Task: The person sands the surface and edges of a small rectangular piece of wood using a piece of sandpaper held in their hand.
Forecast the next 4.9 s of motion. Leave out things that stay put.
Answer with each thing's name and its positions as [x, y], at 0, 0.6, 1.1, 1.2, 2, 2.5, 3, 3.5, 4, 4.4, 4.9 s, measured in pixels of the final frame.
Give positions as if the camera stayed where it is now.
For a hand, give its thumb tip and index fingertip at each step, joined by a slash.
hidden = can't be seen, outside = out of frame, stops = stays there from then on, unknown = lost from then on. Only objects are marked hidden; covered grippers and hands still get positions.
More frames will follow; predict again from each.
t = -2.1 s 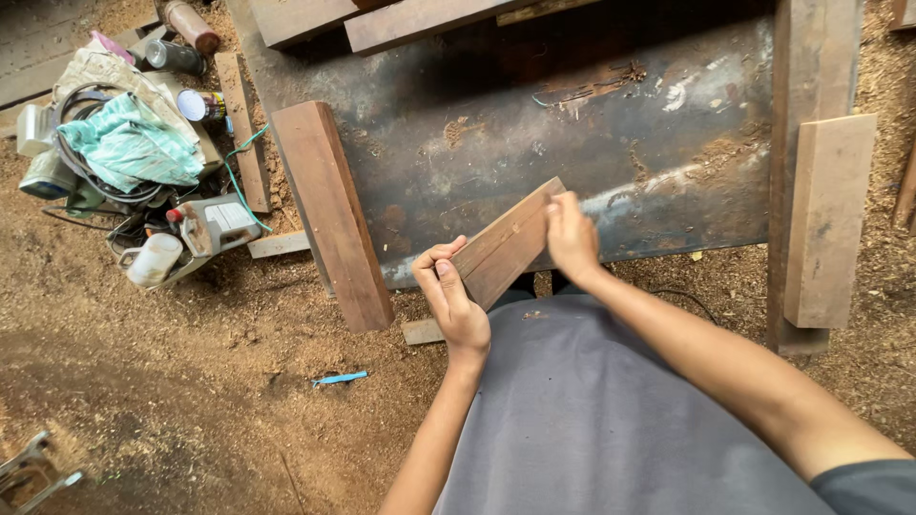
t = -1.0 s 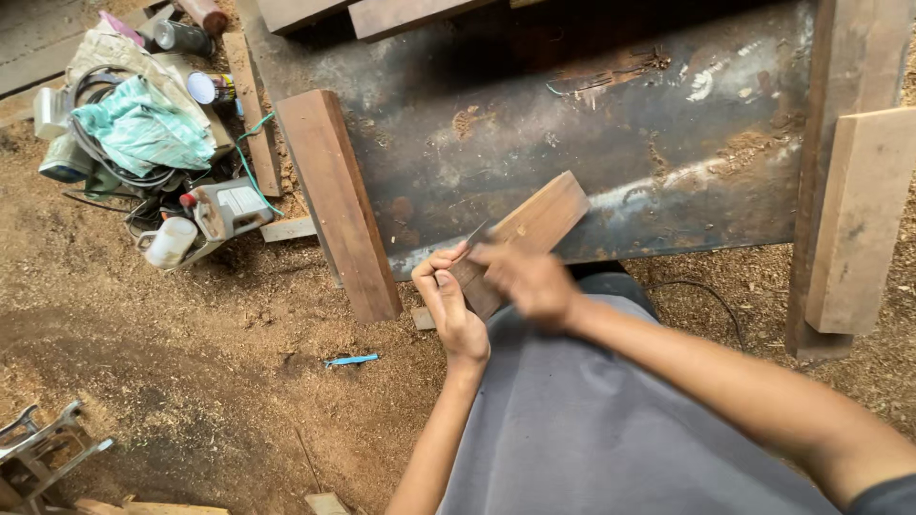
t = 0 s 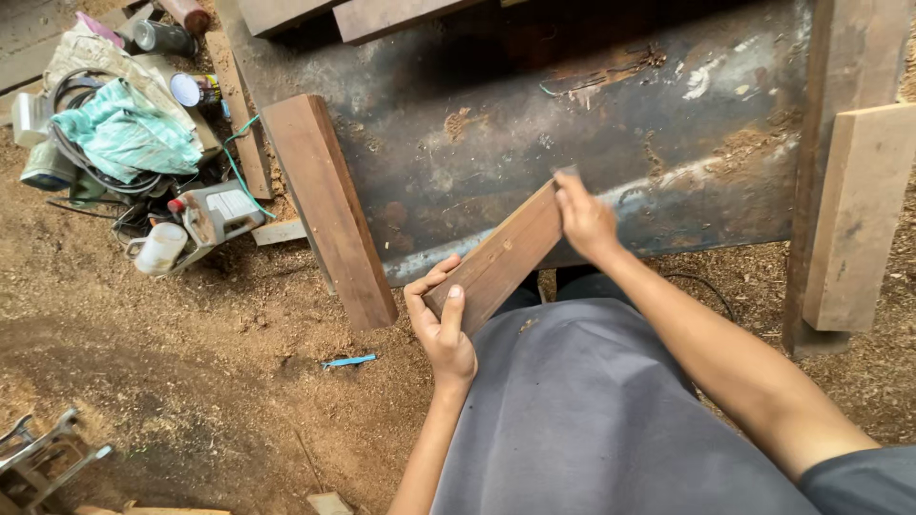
small rectangular wooden board: [499, 257] [512, 261] [508, 260] [515, 259] [535, 293] [555, 308] [562, 304] [554, 301] [559, 285] [554, 317] [572, 307]
folded piece of dark sandpaper: [565, 176] [571, 174] [560, 183] [577, 184] [559, 232] [595, 241] [595, 302] [559, 316] [554, 324] [548, 344] [566, 268]
left hand: [456, 289]/[444, 279] [468, 288]/[456, 278] [462, 281]/[458, 269] [462, 286]/[460, 272] [519, 286]/[505, 248] [609, 384]/[540, 253] [586, 322]/[558, 260] [616, 315]/[599, 259] [607, 304]/[596, 267] [602, 327]/[580, 261] [598, 308]/[585, 259]
right hand: [561, 192]/[558, 174] [566, 187]/[563, 169] [556, 211]/[550, 196] [571, 191]/[567, 177] [562, 244]/[549, 229] [602, 265]/[592, 236] [603, 333]/[611, 276] [542, 355]/[520, 296] [545, 357]/[518, 313] [567, 372]/[549, 362] [565, 306]/[589, 304]

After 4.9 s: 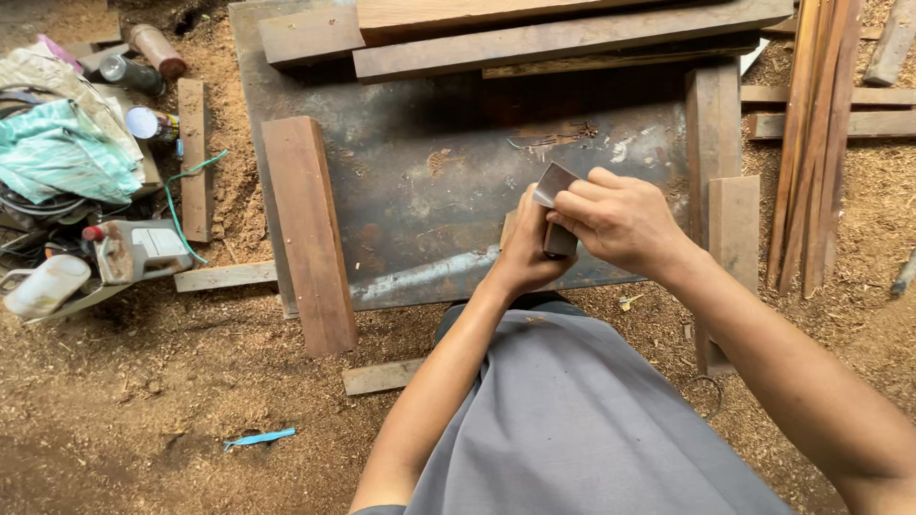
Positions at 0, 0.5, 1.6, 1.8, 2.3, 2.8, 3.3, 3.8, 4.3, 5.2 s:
small rectangular wooden board: [554, 239] [541, 236] [546, 242] [539, 234] [533, 230] [538, 246] [542, 235] [544, 236] [579, 232] [551, 262]
folded piece of dark sandpaper: [558, 187] [552, 222] [546, 182] [531, 250] [519, 233] [529, 183] [523, 256] [609, 210] [603, 216] [582, 251]
left hand: [571, 241]/[565, 193] [576, 243]/[575, 186] [567, 258]/[557, 215] [570, 270]/[565, 213] [564, 254]/[556, 198] [559, 259]/[548, 218] [565, 265]/[548, 208] [568, 244]/[546, 195] [606, 238]/[576, 195] [576, 269]/[546, 222]
right hand: [557, 219]/[574, 214] [547, 257]/[572, 251] [537, 211]/[568, 214] [532, 283]/[555, 278] [530, 253]/[528, 256] [525, 215]/[550, 219] [524, 287]/[544, 277] [612, 222]/[609, 225] [602, 223]/[592, 178] [580, 269]/[569, 226]

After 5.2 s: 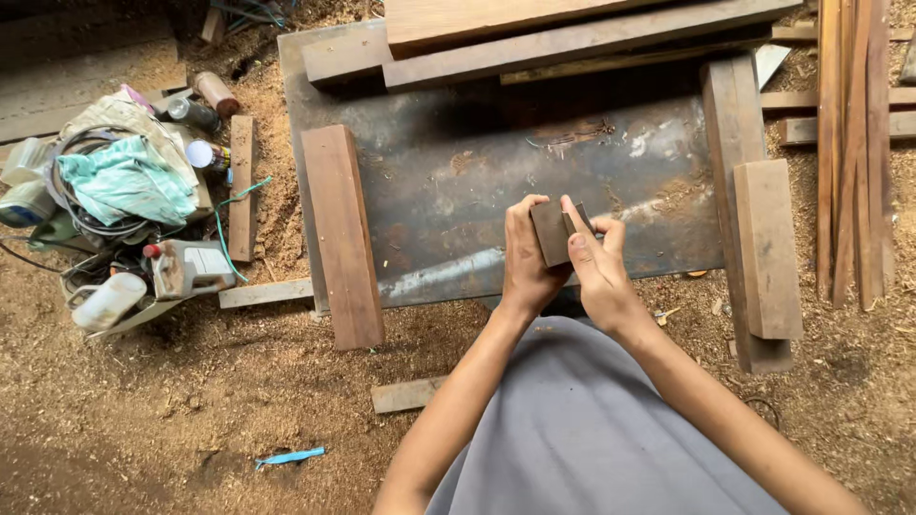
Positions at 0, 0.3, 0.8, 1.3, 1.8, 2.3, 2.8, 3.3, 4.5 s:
small rectangular wooden board: [550, 236] [547, 235] [544, 234] [538, 232] [542, 229] [545, 215] [543, 246] [558, 240] [564, 241]
folded piece of dark sandpaper: [578, 223] [569, 201] [572, 227] [549, 222] [553, 192] [572, 189] [545, 217] [564, 202] [585, 230]
left hand: [576, 244]/[541, 195] [572, 246]/[541, 199] [572, 246]/[530, 196] [570, 241]/[528, 189] [547, 251]/[540, 181] [555, 235]/[535, 188] [572, 266]/[548, 211] [577, 272]/[551, 196] [599, 264]/[563, 207]
right hand: [576, 237]/[566, 202] [573, 219]/[563, 187] [580, 239]/[570, 209] [543, 235]/[554, 189] [561, 178]/[533, 172] [575, 186]/[556, 171] [552, 228]/[537, 192] [585, 190]/[557, 172] [588, 248]/[589, 206]

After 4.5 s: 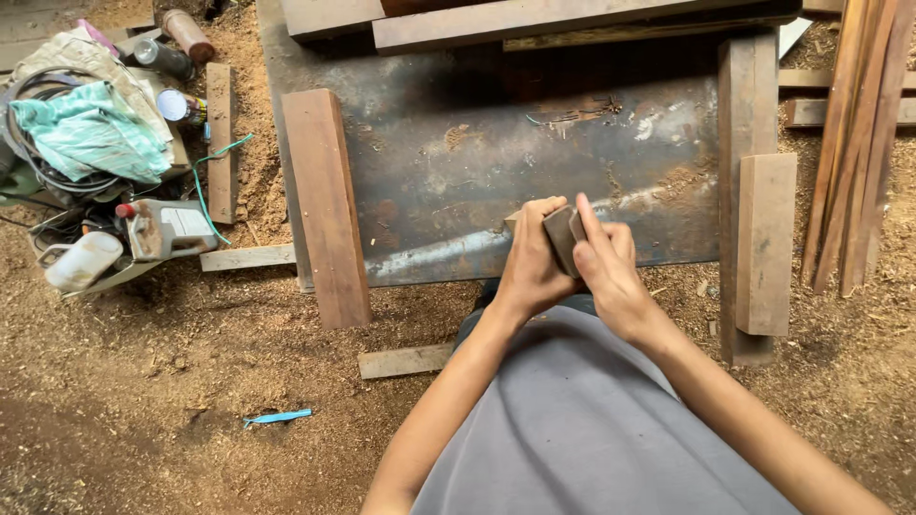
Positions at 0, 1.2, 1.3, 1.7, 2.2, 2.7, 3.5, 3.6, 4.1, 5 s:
small rectangular wooden board: [555, 239] [509, 187] [515, 194] [528, 195] [528, 188] [532, 194] [535, 208] [542, 208] [472, 206] [488, 210]
folded piece of dark sandpaper: [578, 229] [532, 221] [554, 204] [544, 216] [548, 214] [545, 205] [583, 176] [574, 186] [495, 201] [471, 243]
left hand: [590, 265]/[557, 203] [545, 205]/[501, 158] [554, 212]/[501, 165] [566, 219]/[517, 168] [568, 209]/[523, 162] [569, 218]/[534, 164] [557, 225]/[528, 170] [563, 218]/[537, 162] [467, 199]/[462, 178] [456, 222]/[452, 218]
right hand: [581, 250]/[585, 202] [515, 251]/[528, 185] [528, 227]/[562, 154] [528, 245]/[556, 172] [524, 248]/[555, 180] [535, 221]/[562, 156] [584, 193]/[571, 150] [577, 194]/[566, 150] [511, 200]/[500, 169] [486, 250]/[480, 237]

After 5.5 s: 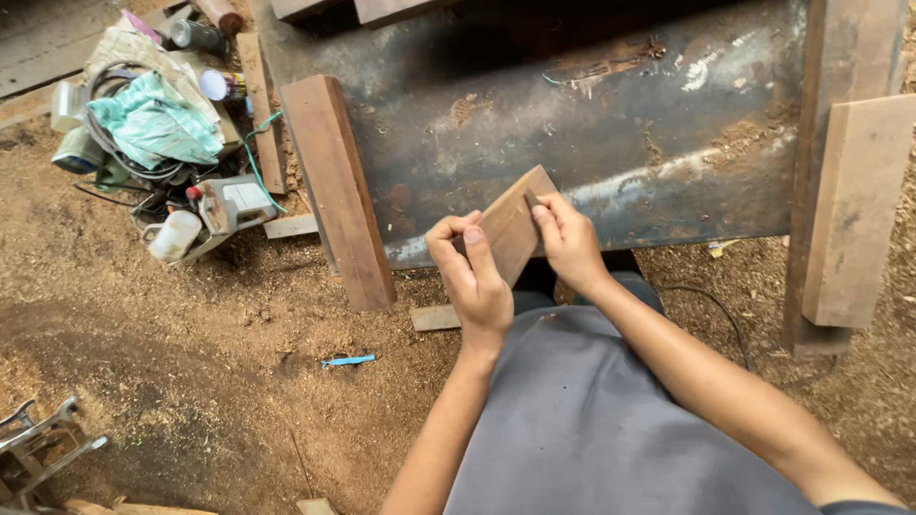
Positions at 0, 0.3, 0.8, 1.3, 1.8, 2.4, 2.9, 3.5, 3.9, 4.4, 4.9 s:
small rectangular wooden board: [507, 232] [515, 222] [510, 221] [497, 217] [491, 228] [475, 240] [471, 238] [462, 233] [482, 260] [534, 239] [538, 233]
folded piece of dark sandpaper: [532, 202] [525, 205] [519, 197] [514, 197] [544, 171] [523, 191] [536, 189] [526, 196] [477, 256] [487, 248] [476, 243]
left hand: [472, 233]/[470, 224] [474, 212]/[472, 211] [467, 217]/[470, 210] [460, 216]/[462, 209] [445, 223]/[449, 218] [446, 228]/[444, 220] [450, 235]/[438, 229] [440, 240]/[418, 233] [435, 275]/[420, 263] [451, 243]/[443, 232] [448, 239]/[445, 223]
right hand: [534, 203]/[531, 198] [537, 215]/[537, 206] [526, 215]/[523, 201] [523, 198]/[519, 187] [545, 174]/[542, 168] [521, 193]/[517, 197] [538, 189]/[540, 186] [522, 192]/[524, 188] [486, 284]/[483, 265] [510, 264]/[471, 232] [465, 269]/[468, 210]

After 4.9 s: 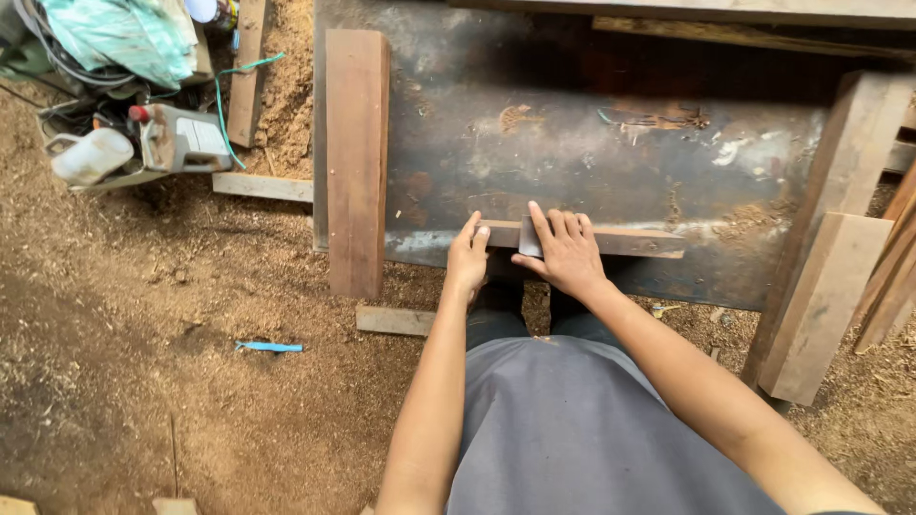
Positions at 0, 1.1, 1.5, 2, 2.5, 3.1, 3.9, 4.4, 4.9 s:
small rectangular wooden board: [577, 240] [567, 238] [571, 241] [593, 234] [596, 232] [589, 235] stops
folded piece of dark sandpaper: [531, 236] [555, 240] [585, 240] [640, 236] [609, 232] [617, 233] [610, 240] [590, 239] [577, 238]
left hand: [485, 228]/[479, 211] [527, 260]/[510, 205] [512, 248]/[520, 224] [569, 249]/[585, 216] [588, 232]/[603, 212] [562, 237]/[578, 216] [528, 248]/[538, 221] [517, 238]/[533, 224] [517, 241]/[530, 209]
right hand: [512, 260]/[532, 201] [541, 262]/[550, 215] [570, 263]/[584, 214] [626, 259]/[640, 212] [609, 255]/[621, 213] [604, 251]/[618, 206] [594, 261]/[609, 218] [580, 258]/[591, 216] [572, 259]/[578, 219]

